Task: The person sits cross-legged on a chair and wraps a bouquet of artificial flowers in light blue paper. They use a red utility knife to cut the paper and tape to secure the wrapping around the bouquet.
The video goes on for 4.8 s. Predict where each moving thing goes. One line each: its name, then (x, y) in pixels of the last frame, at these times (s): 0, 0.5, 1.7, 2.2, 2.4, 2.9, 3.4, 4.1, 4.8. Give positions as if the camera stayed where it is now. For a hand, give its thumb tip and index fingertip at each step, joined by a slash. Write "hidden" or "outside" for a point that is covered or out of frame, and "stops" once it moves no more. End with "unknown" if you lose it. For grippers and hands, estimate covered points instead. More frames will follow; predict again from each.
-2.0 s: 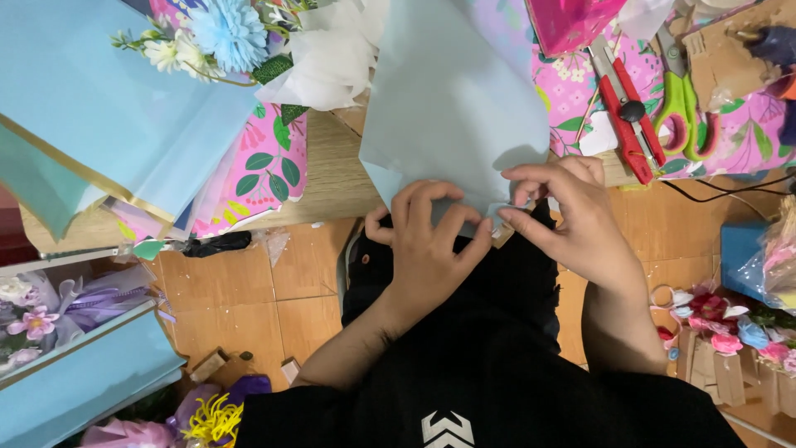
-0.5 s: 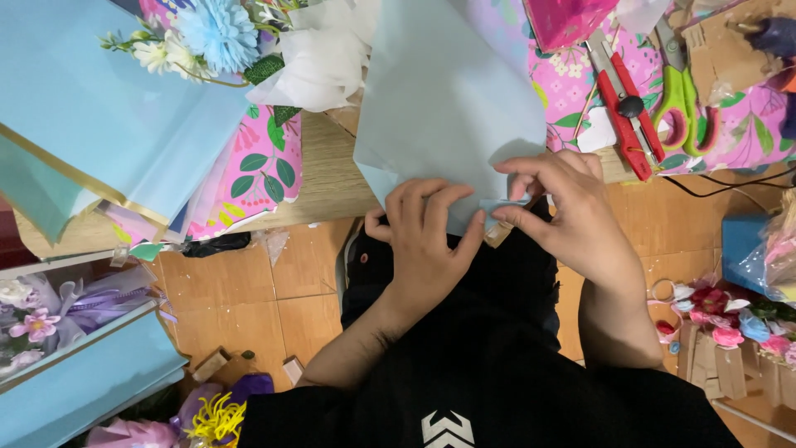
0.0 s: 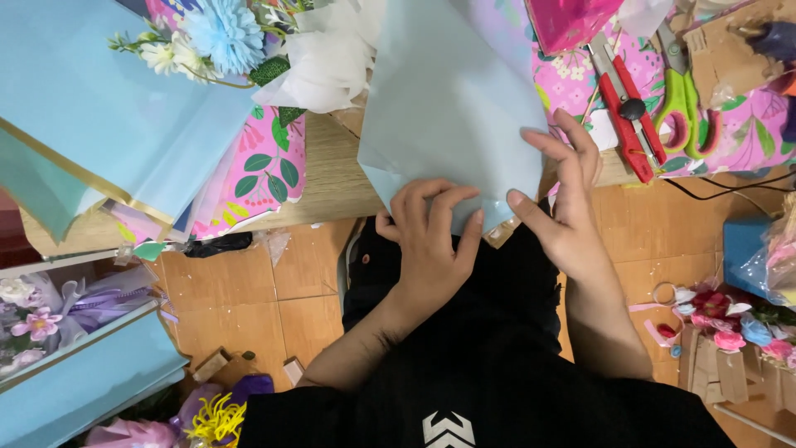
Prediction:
folded light blue wrapping sheet: (450, 106) (449, 104) (459, 103) (458, 118) (459, 120) (481, 143) (433, 185) (144, 82) outside
flower and book bouquet on cardboard base: (281, 47) (281, 47) (281, 47) (281, 47) (281, 47) (281, 47) (281, 47) (281, 47) outside
left hand: (477, 213)/(473, 195) (473, 214)/(472, 193) (493, 242)/(489, 225) (502, 308)/(494, 261) (360, 217)/(311, 177) (455, 257)/(439, 215) (407, 294)/(373, 203) (131, 134)/(67, 119) (55, 272)/outside
right hand: (510, 192)/(526, 139) (492, 185)/(559, 119) (582, 192)/(621, 159) (548, 229)/(541, 224) (563, 232)/(524, 252) (521, 242)/(515, 272) (694, 278)/(581, 192) (426, 80)/(428, 18) (281, 34)/outside

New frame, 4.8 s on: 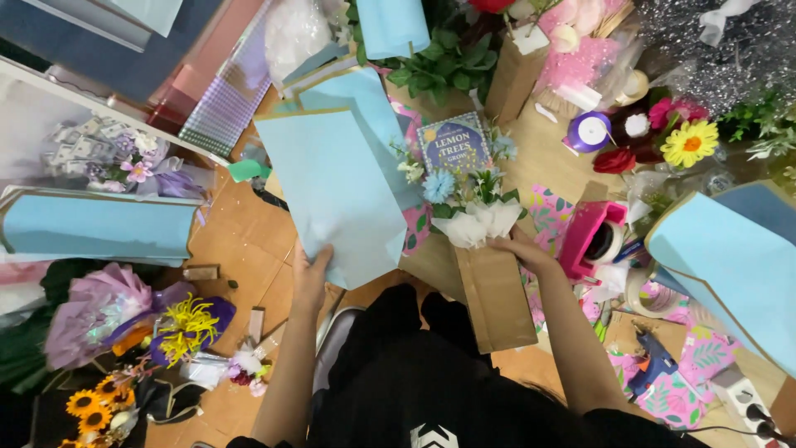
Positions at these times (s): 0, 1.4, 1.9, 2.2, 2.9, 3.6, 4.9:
folded light blue wrapping sheet: (336, 197) (378, 184) (443, 173) (433, 182) (423, 187) (419, 187) (419, 176)
flower and book bouquet on cardboard base: (473, 202) (558, 268) (588, 264) (523, 241) (488, 226) (483, 224) (486, 217)
left hand: (332, 245)/(309, 220) (388, 244)/(360, 226) (444, 220)/(425, 199) (449, 243)/(408, 227) (453, 264)/(422, 235) (448, 266)/(434, 262) (459, 263)/(448, 262)
right hand: (478, 241)/(501, 215) (556, 287)/(564, 264) (543, 289)/(553, 267) (525, 276)/(534, 255) (507, 263)/(514, 239) (502, 261)/(516, 239) (509, 262)/(531, 234)

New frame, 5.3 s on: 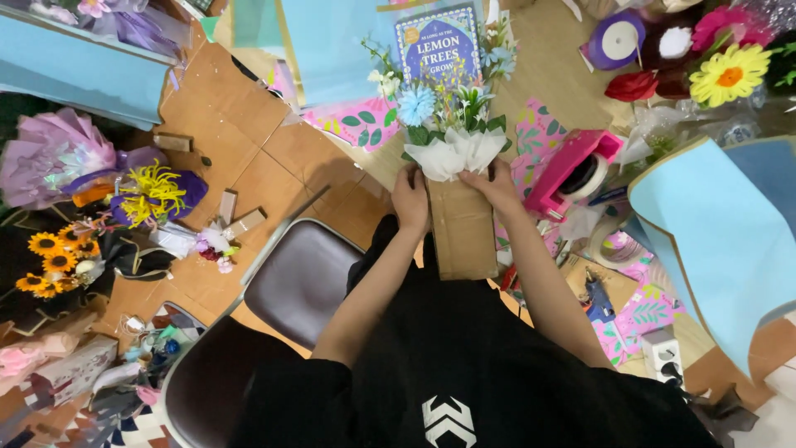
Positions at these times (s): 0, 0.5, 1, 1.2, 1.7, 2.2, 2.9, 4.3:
flower and book bouquet on cardboard base: (453, 127) (447, 130) (444, 138) (444, 138) (440, 143) (434, 146) (436, 146) (445, 143)
left hand: (418, 168)/(417, 163) (431, 175)/(409, 167) (429, 179)/(397, 168) (430, 179)/(397, 166) (429, 186)/(397, 167) (435, 194)/(387, 168) (434, 193)/(398, 170) (446, 193)/(402, 179)
right hand: (450, 175)/(482, 152) (450, 178)/(471, 169) (450, 192)/(475, 170) (448, 192)/(479, 169) (437, 196)/(466, 178) (429, 201)/(463, 175) (430, 194)/(470, 166) (445, 203)/(482, 176)

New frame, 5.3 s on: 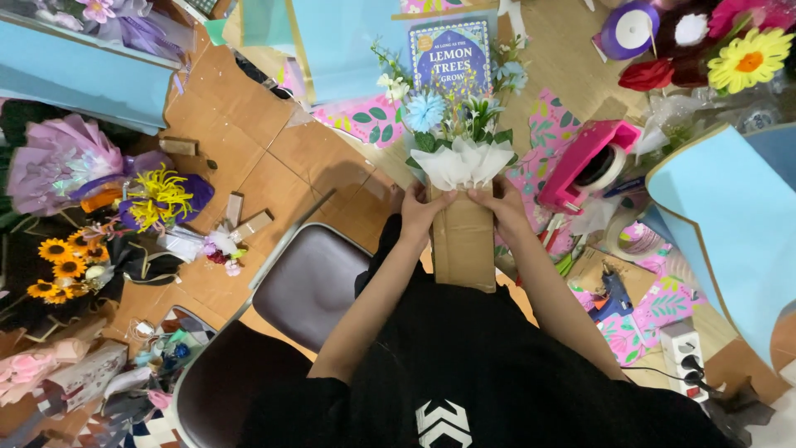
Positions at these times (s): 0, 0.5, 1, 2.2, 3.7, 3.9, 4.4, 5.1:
left hand: (462, 188)/(424, 178) (463, 190)/(424, 180) (459, 193)/(419, 181) (402, 169)/(385, 160) (409, 21)/(401, 15) (413, 1)/outside (432, 189)/(400, 176) (453, 205)/(420, 180)
right hand: (463, 193)/(483, 174) (462, 196)/(491, 176) (464, 197)/(492, 177) (456, 197)/(497, 172) (460, 196)/(482, 197) (458, 194)/(486, 197) (452, 189)/(491, 167) (457, 204)/(481, 181)

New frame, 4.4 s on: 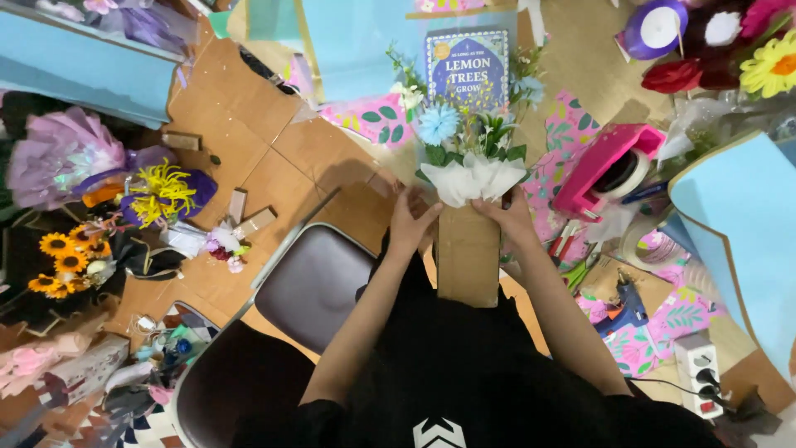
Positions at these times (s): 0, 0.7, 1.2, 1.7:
folded light blue wrapping sheet: (418, 67) (424, 80) (432, 78) (435, 74)
left hand: (445, 201)/(411, 184) (466, 217)/(431, 189) (473, 208)/(431, 187) (463, 208)/(441, 188)
right hand: (465, 201)/(505, 177) (470, 217)/(495, 192) (468, 212)/(498, 190) (479, 217)/(496, 187)

